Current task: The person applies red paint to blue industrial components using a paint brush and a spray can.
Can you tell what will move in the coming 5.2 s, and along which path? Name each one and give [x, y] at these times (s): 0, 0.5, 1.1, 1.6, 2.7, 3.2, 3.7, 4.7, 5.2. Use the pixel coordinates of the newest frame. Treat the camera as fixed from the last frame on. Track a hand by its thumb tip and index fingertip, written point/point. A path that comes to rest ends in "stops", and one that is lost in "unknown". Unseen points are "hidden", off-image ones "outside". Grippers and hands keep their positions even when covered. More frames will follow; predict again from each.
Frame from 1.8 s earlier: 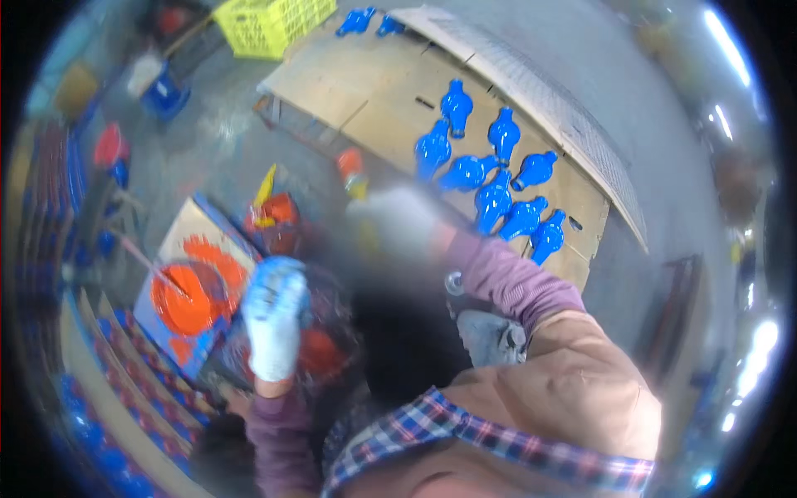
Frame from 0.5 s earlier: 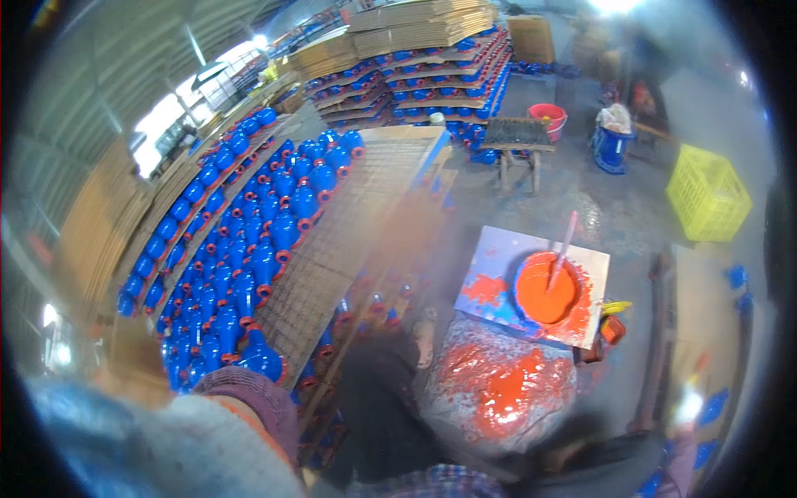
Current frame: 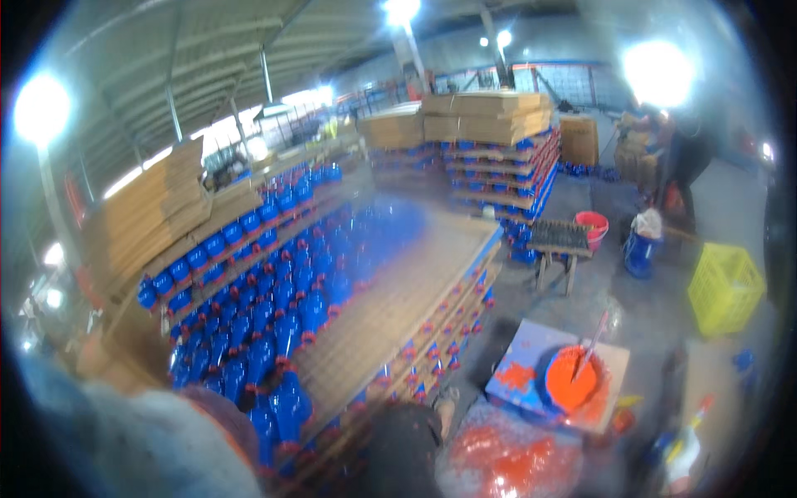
yellow-handled paint brush: [687, 432] [689, 416] [566, 412] [549, 405] [595, 459] [537, 475] [495, 471] [488, 473] hidden
blue valve housing: [663, 451] [623, 448] [453, 476] [441, 480] [477, 428] [506, 446] [507, 452] [505, 429] [498, 427]
left hand: [190, 364]/[173, 339] [171, 395]/[151, 371] [516, 445]/[527, 435] [499, 454]/[519, 441] [452, 409]/[503, 425] [500, 457]/[507, 445] [485, 431]/[509, 430] [487, 405]/[524, 418] [475, 400]/[518, 406]
right hand: [688, 427]/[682, 431] [670, 428]/[675, 427] [531, 457]/[545, 440] [500, 445]/[507, 426] [616, 456]/[605, 445] [520, 488]/[524, 488] outside unknown

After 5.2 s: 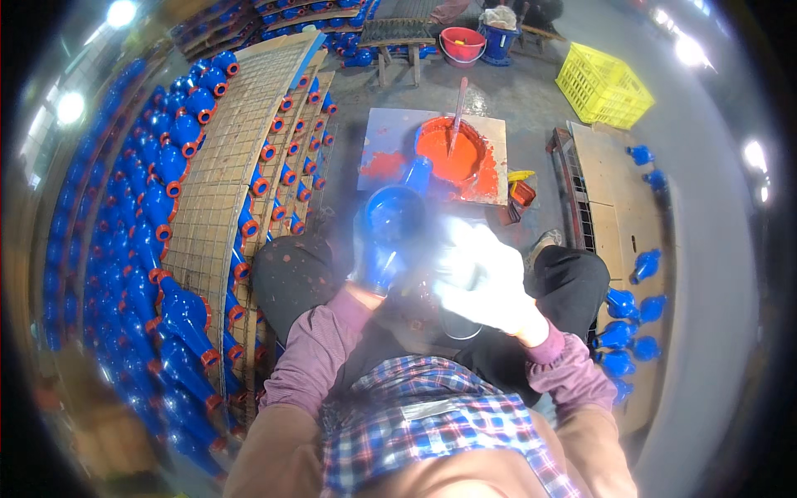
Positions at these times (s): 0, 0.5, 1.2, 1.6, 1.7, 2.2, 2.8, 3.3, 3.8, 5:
yellow-handled paint brush: hidden hidden hidden hidden [401, 283] [395, 259] [407, 275] [442, 277] [529, 211] [510, 217]
blue valve housing: [395, 224] [397, 228] [393, 230] [391, 229] [388, 227] [364, 223] [376, 225] [402, 234] [399, 235] [442, 292]
spray can: [458, 305] [480, 303] [485, 307] [494, 308] [511, 317] [603, 302] hidden hidden hidden hidden
left hand: [356, 207]/[408, 199] [353, 205]/[403, 205] [354, 210]/[396, 207] [354, 210]/[398, 207] [352, 209]/[398, 207] [345, 212]/[383, 208] [352, 214]/[390, 210] [365, 215]/[429, 209] [352, 218]/[411, 224] [437, 327]/[467, 314]
right hand: [442, 286]/[450, 221] [447, 279]/[450, 211] [433, 286]/[435, 227] [456, 286]/[462, 226] [482, 293]/[498, 228] [612, 284]/[646, 260] [565, 326]/[581, 315] [456, 285]/[445, 259] [528, 210]/[530, 202] [516, 207]/[505, 212]

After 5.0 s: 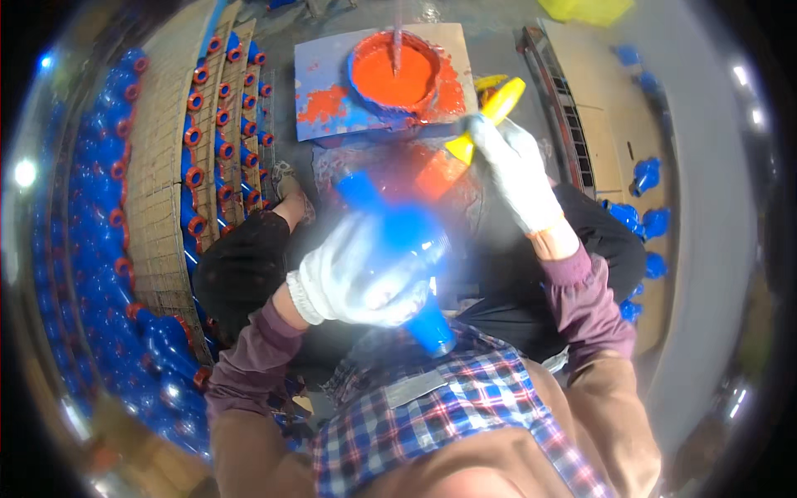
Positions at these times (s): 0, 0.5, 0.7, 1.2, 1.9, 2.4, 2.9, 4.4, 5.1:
yellow-handled paint brush: [471, 139] [506, 160] [518, 239] [487, 258] [434, 85] [457, 145] [437, 114] [470, 174] [544, 139]
blue valve housing: [398, 253] [405, 252] [404, 249] [388, 214] [382, 210] [380, 219] [388, 230] [362, 230] [397, 219]
left hand: [404, 291]/[430, 280] [397, 276]/[423, 271] [408, 271]/[388, 218] [337, 192]/[374, 172] [391, 238]/[364, 184] [392, 257]/[377, 195] [381, 259]/[377, 201] [362, 234]/[406, 212] [332, 173]/[389, 178]
right hand: [476, 128]/[464, 134] [480, 188]/[475, 161] [471, 249]/[470, 222] [478, 272]/[463, 250] [426, 76]/[436, 81] [446, 166]/[448, 150] [429, 112]/[439, 118] [474, 190]/[474, 171] [551, 143]/[547, 123]

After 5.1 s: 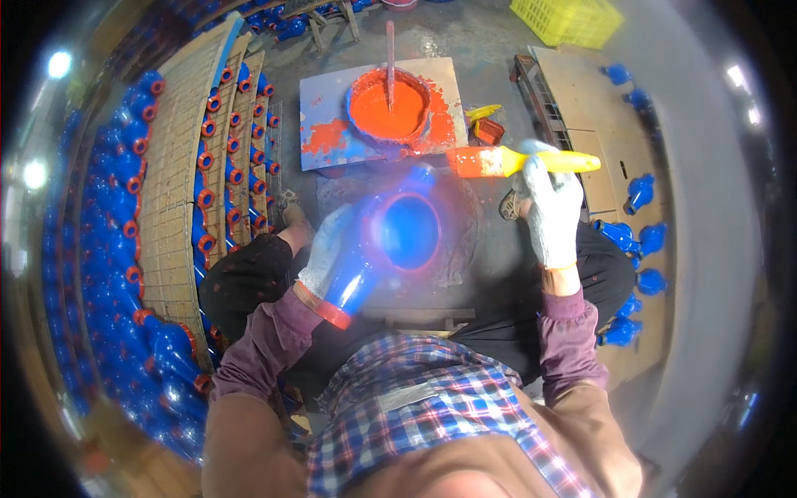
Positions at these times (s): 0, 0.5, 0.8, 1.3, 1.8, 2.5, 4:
yellow-handled paint brush: [521, 162] [428, 171] [448, 186] [466, 201] [495, 206] [512, 244] [473, 235]
blue valve housing: [389, 243] [400, 265] [387, 264] [387, 254] [384, 259] [379, 247] [384, 246]
left hand: [330, 200]/[382, 204] [396, 292]/[401, 242] [399, 287]/[395, 238] [342, 231]/[379, 225] [349, 290]/[377, 215] [385, 279]/[379, 217] [388, 273]/[386, 226]
right hand: [527, 164]/[524, 146] [417, 167]/[432, 170] [436, 200]/[443, 191] [463, 211]/[462, 194] [500, 218]/[498, 203] [500, 251]/[506, 228] [457, 236]/[457, 227]

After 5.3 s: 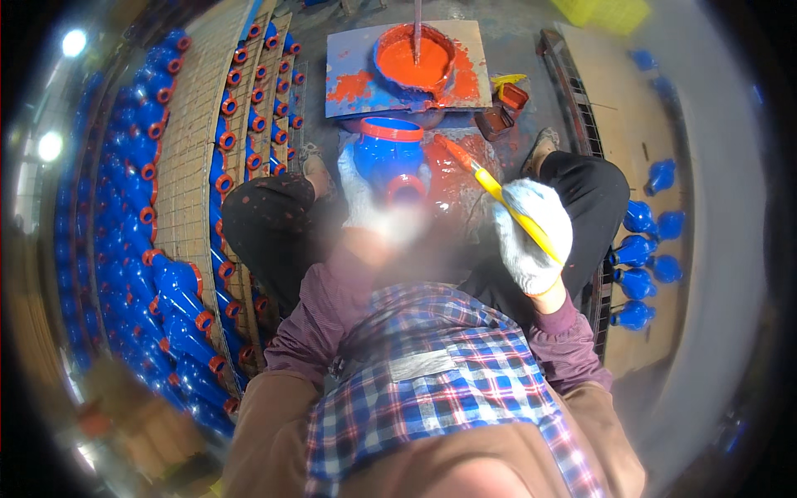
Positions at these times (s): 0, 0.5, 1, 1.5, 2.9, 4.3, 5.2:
yellow-handled paint brush: [498, 193] [468, 245] [482, 224] [493, 180] hidden [347, 122] [344, 130]
blue valve housing: [390, 158] [379, 152] [371, 152] [339, 146] [389, 151] [406, 143] [402, 150]
paint-stained white rag: hidden hidden hidden hidden [565, 244] [541, 198] [535, 198]
left hand: [346, 150]/[392, 142] [333, 144]/[371, 135] [327, 145]/[366, 133] [327, 135]/[360, 132] [357, 121]/[375, 113] [422, 152]/[392, 115] [412, 150]/[386, 122]
right hand: [491, 207]/[504, 194] [449, 247]/[449, 234] [473, 245]/[478, 228] [482, 216]/[489, 192] [579, 225]/[575, 222] [441, 167]/[456, 163] [441, 169]/[453, 165]

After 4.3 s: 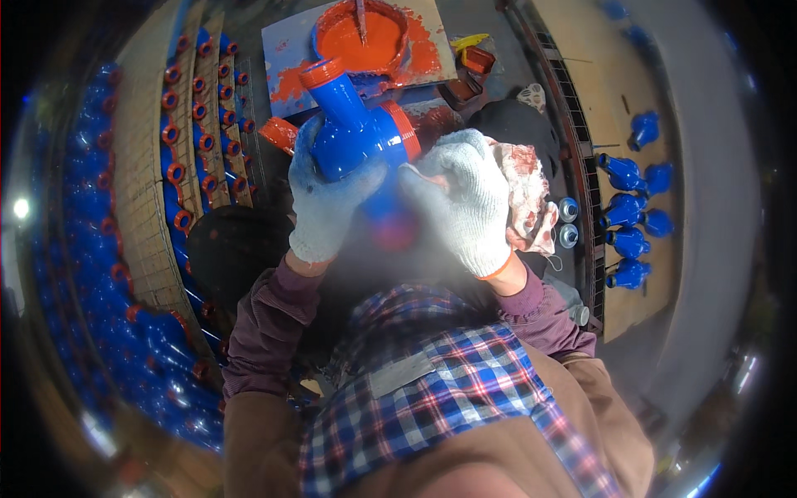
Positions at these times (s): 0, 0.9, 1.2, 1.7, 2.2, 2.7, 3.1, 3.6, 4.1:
yellow-handled paint brush: [289, 139] [288, 148] [293, 148] [332, 172] [370, 196] [486, 149] [553, 133] [551, 176] [587, 111]
blue valve housing: [361, 149] [358, 156] [358, 159] [340, 169] [310, 166] [330, 167] [342, 165] [375, 172] [334, 152]
left hand: [380, 159]/[339, 118] [368, 158]/[335, 125] [359, 155]/[336, 126] [288, 145]/[316, 126] [252, 159]/[330, 127] [305, 182]/[307, 130] [386, 224]/[295, 118] [402, 205]/[374, 125] [369, 191]/[291, 111]
right hand: [405, 174]/[422, 168] [406, 175]/[418, 171] [419, 170]/[437, 168] [563, 212]/[571, 210] [429, 225]/[413, 196] [494, 187]/[504, 172] [563, 160]/[570, 140] [547, 202]/[553, 160] [599, 135]/[607, 109]

